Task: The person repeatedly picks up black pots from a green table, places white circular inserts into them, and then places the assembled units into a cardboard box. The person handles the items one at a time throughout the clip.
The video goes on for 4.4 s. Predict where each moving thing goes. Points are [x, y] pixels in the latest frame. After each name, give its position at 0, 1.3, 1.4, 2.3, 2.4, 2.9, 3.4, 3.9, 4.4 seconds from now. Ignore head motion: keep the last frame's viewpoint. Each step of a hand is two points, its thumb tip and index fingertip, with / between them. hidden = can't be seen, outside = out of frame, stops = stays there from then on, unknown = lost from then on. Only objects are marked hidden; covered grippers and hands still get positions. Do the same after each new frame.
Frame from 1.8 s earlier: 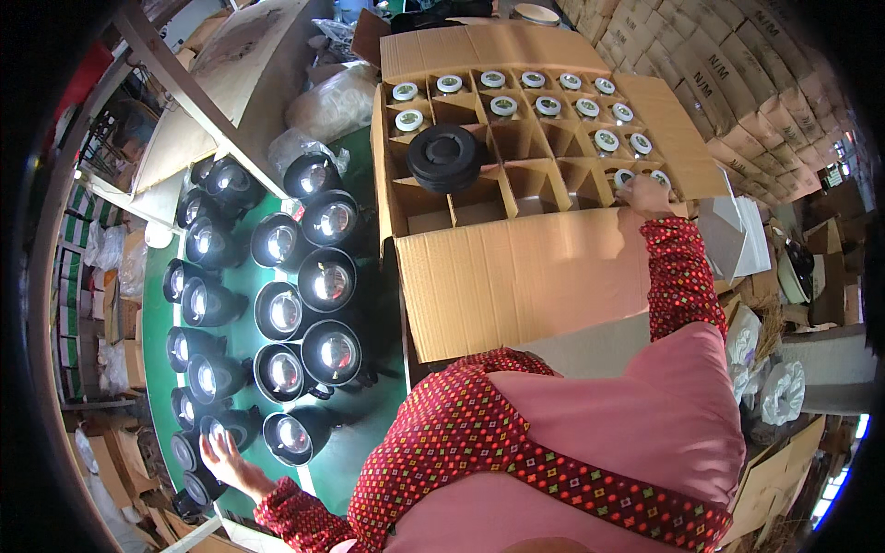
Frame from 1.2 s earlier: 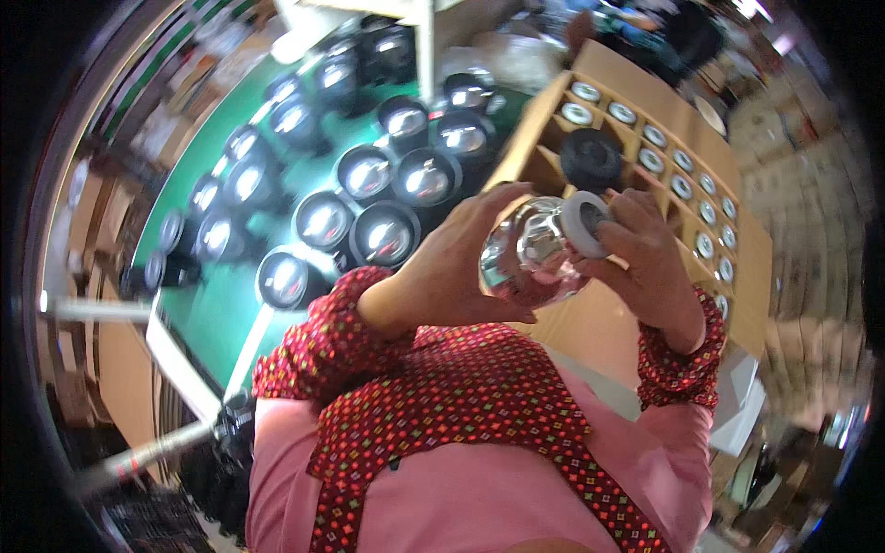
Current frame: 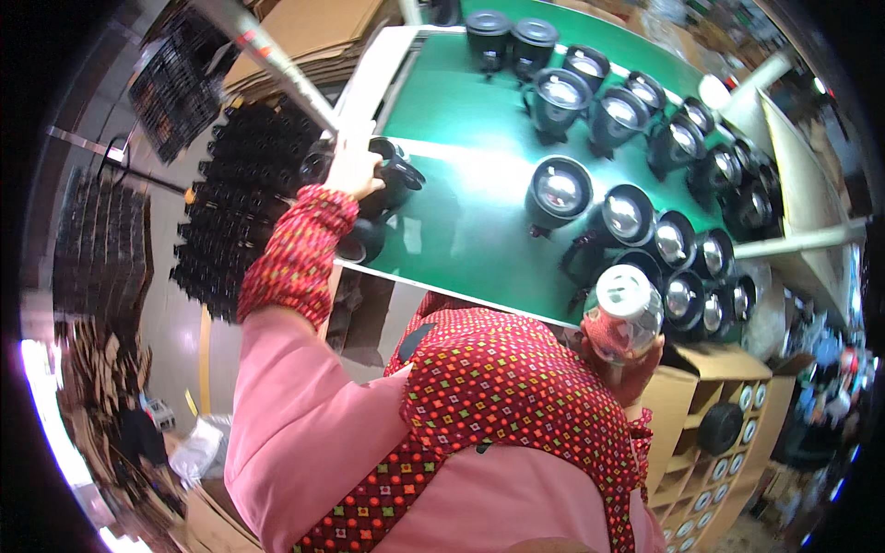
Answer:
silver glass liner with white ring: [622, 315] [638, 388] [638, 390] [625, 369] [623, 367] [608, 322] hidden hidden hidden
black pot with handle: [387, 177] [691, 365] [690, 367] [601, 330] [605, 333] [593, 302] [635, 324] [630, 326] [656, 308]
round black base cap: [722, 427] [722, 427] [722, 427] [722, 427] [722, 427] [724, 411] [695, 376] [686, 373] [716, 360]
left hand: [379, 186]/[373, 168] [637, 410]/[710, 316] [636, 408]/[711, 321] [569, 268]/[588, 263] [564, 266]/[581, 263] [568, 265]/[586, 261] [576, 279]/[595, 275] [577, 274]/[596, 267] [589, 242]/[609, 226]
right hand: [661, 337]/[618, 308] [602, 404]/[621, 386] [607, 404]/[625, 386] [649, 354]/[644, 360] [650, 354]/[647, 365] [715, 397]/[742, 401] [680, 408]/[725, 342] [629, 427]/[705, 348] [717, 385]/[733, 313]

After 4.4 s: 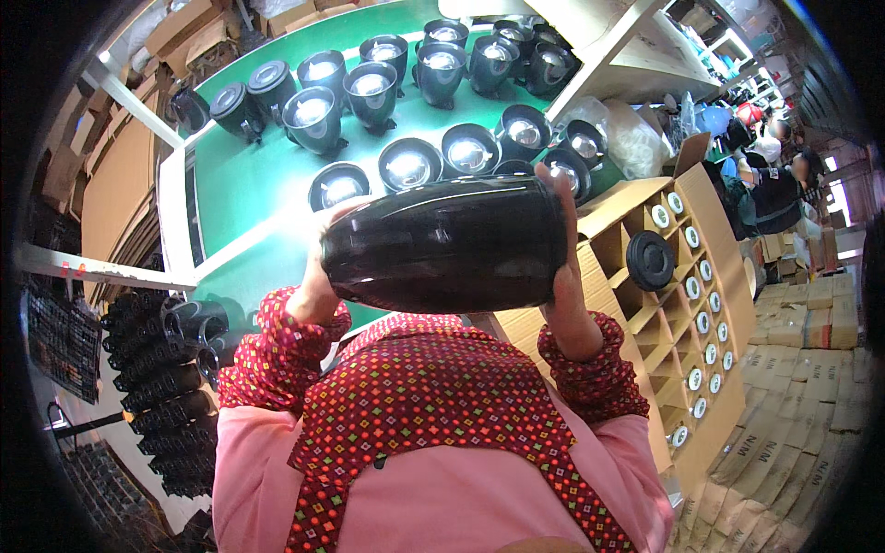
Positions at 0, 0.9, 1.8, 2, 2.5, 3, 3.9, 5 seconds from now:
black pot with handle: [442, 246] [417, 272] [457, 248] [466, 238] [458, 261] [457, 241] [441, 312] [446, 342]
round black base cap: [556, 238] [516, 231] [564, 252] [562, 236] [537, 267] [560, 231] [515, 311] [549, 347]
left hand: [362, 231]/[374, 201] [355, 275]/[347, 223] [354, 216]/[378, 200] [387, 246]/[386, 192] [356, 241]/[389, 225] [349, 226]/[360, 196] [342, 257]/[399, 255] [345, 267]/[398, 271]
right hand: [572, 263]/[550, 176] [502, 231]/[486, 173] [546, 312]/[535, 205] [570, 218]/[532, 176] [516, 376]/[500, 242] [572, 226]/[527, 172] [512, 391]/[473, 323] [508, 425]/[509, 386]

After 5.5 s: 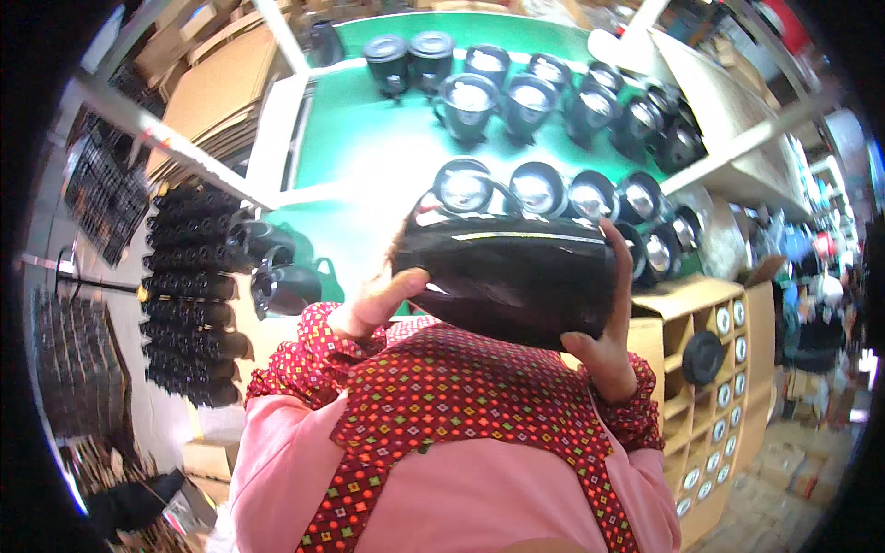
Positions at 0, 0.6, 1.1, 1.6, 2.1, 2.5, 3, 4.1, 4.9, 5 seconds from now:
black pot with handle: [505, 276] [333, 187] [325, 69] [340, 65] [365, 71] stops
round black base cap: [608, 283] [325, 144] [320, 50] [336, 54] [357, 54] stops
silver glass liner with white ring: [723, 319] [723, 319] [723, 319] [723, 319] [723, 319] [719, 323] [733, 315] [548, 275] [554, 296] [574, 315]
black pot with handle: [288, 289] [288, 289] [288, 289] [288, 289] [288, 289] [288, 289] [288, 289] [288, 289] [428, 234] [492, 260]
left hand: [420, 276]/[428, 206] [355, 240]/[348, 227] [343, 109]/[339, 115] [353, 103]/[345, 110] [356, 102]/[348, 113] [362, 120]/[357, 115] [452, 170]/[451, 153] [433, 276]/[390, 208] [341, 271]/[337, 223] [455, 321]/[436, 257]
right hand: [556, 337]/[605, 219] [426, 260]/[396, 170] [508, 267]/[516, 231] [557, 326]/[570, 309] [688, 370]/[686, 375] [720, 324]/[723, 326] [740, 321]/[742, 323] [550, 304]/[540, 257] [590, 292]/[556, 276] [589, 302]/[566, 289]

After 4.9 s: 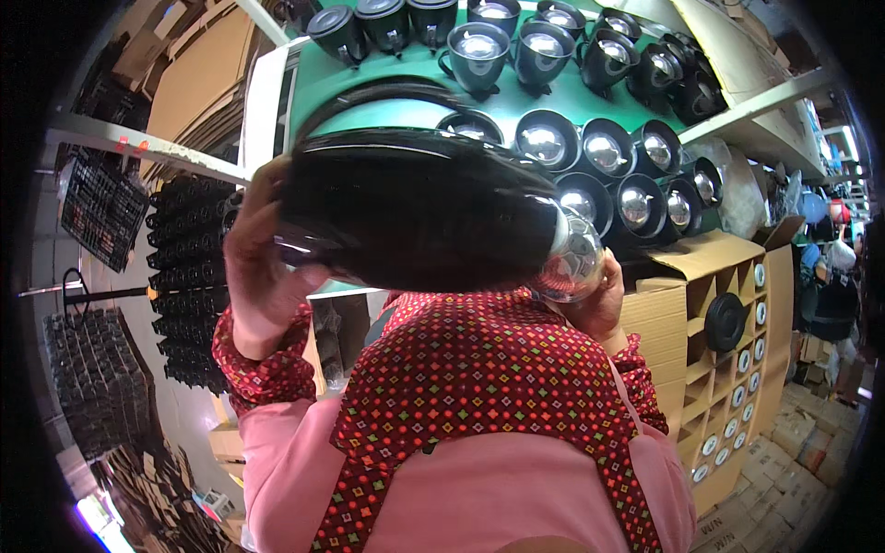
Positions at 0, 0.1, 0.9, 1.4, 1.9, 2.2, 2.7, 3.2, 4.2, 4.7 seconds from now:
silver glass liner with white ring: [570, 257] [593, 278] [614, 284] [642, 329] hidden hidden hidden hidden hidden hidden
black pot with handle: [422, 205] [498, 231] [623, 270] [587, 300] hidden hidden hidden [566, 261] [586, 251] [588, 266]
round black base cap: [726, 322] [726, 322] [726, 322] [726, 322] [726, 322] [726, 316] [701, 297] [656, 285] [700, 292] [670, 281]
left hand: [326, 260]/[317, 204] [459, 308]/[430, 235] [589, 329]/[626, 201] [539, 281]/[575, 216] unknown
right hand: [608, 252]/[572, 236] [607, 263]/[582, 250] [619, 308]/[612, 292] [610, 307]/[612, 290] [643, 284]/[641, 280] [702, 294]/[741, 288] [685, 319]/[727, 259] [623, 349]/[667, 229] [658, 305]/[689, 226] [683, 235]/[639, 204]

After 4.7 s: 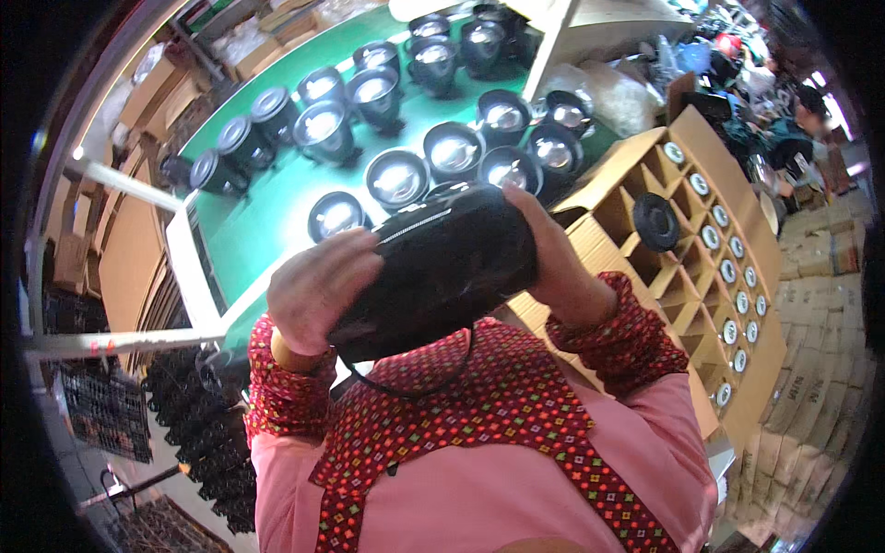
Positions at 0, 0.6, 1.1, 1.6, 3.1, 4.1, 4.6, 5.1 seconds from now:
black pot with handle: [431, 276] [407, 276] [394, 244] [380, 274] [362, 342] [343, 293] [288, 357] [195, 247]
round black base cap: [523, 232] [495, 231] [493, 208] [440, 253] [352, 385] [369, 269] [259, 357] [171, 235]
left hand: [367, 283]/[362, 246] [353, 267]/[358, 237] [323, 253]/[340, 218] [373, 252]/[401, 234] [345, 283]/[389, 273] [304, 304]/[329, 265] [321, 362]/[311, 331] [219, 277]/[225, 288]
right hand: [514, 182]/[465, 185] [467, 245]/[476, 177] [509, 208]/[476, 167] [501, 362]/[440, 237] [475, 407]/[406, 398] [461, 296]/[429, 188] [392, 354]/[299, 301] [334, 280]/[302, 223]

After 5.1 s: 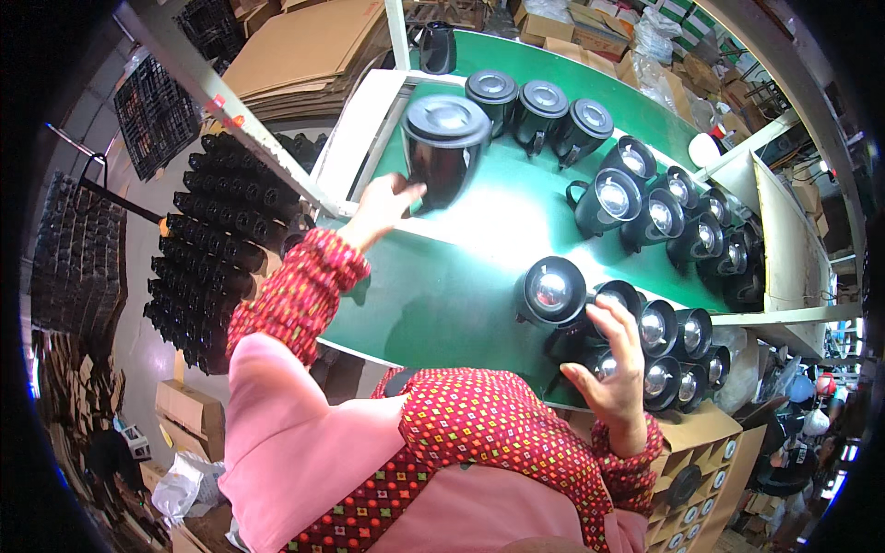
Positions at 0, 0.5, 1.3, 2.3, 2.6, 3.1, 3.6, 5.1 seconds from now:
black pot with handle: [442, 149] [431, 92] [450, 102] stops
round black base cap: [447, 119] [425, 81] [449, 82] stops
silver glass liner with white ring: [717, 532] [717, 532] [717, 532] [717, 532] [724, 538] [736, 536] [645, 436] [619, 462]
black pot with handle: [318, 257] [318, 257] [318, 257] [428, 273] [435, 285] [465, 307] [465, 307] [634, 471]
left hand: [421, 189]/[411, 198] [438, 121]/[431, 134] [449, 227]/[429, 193] [423, 274]/[410, 250] [424, 276]/[414, 237] [618, 461]/[682, 418] [619, 488]/[679, 419] [596, 493]/[651, 413]
right hand: [560, 368]/[592, 311] [588, 405]/[610, 381] [580, 398]/[591, 374] [687, 509]/[690, 512] [677, 499]/[678, 506] [717, 521]/[725, 517] [667, 475]/[672, 418] [615, 455]/[607, 427]

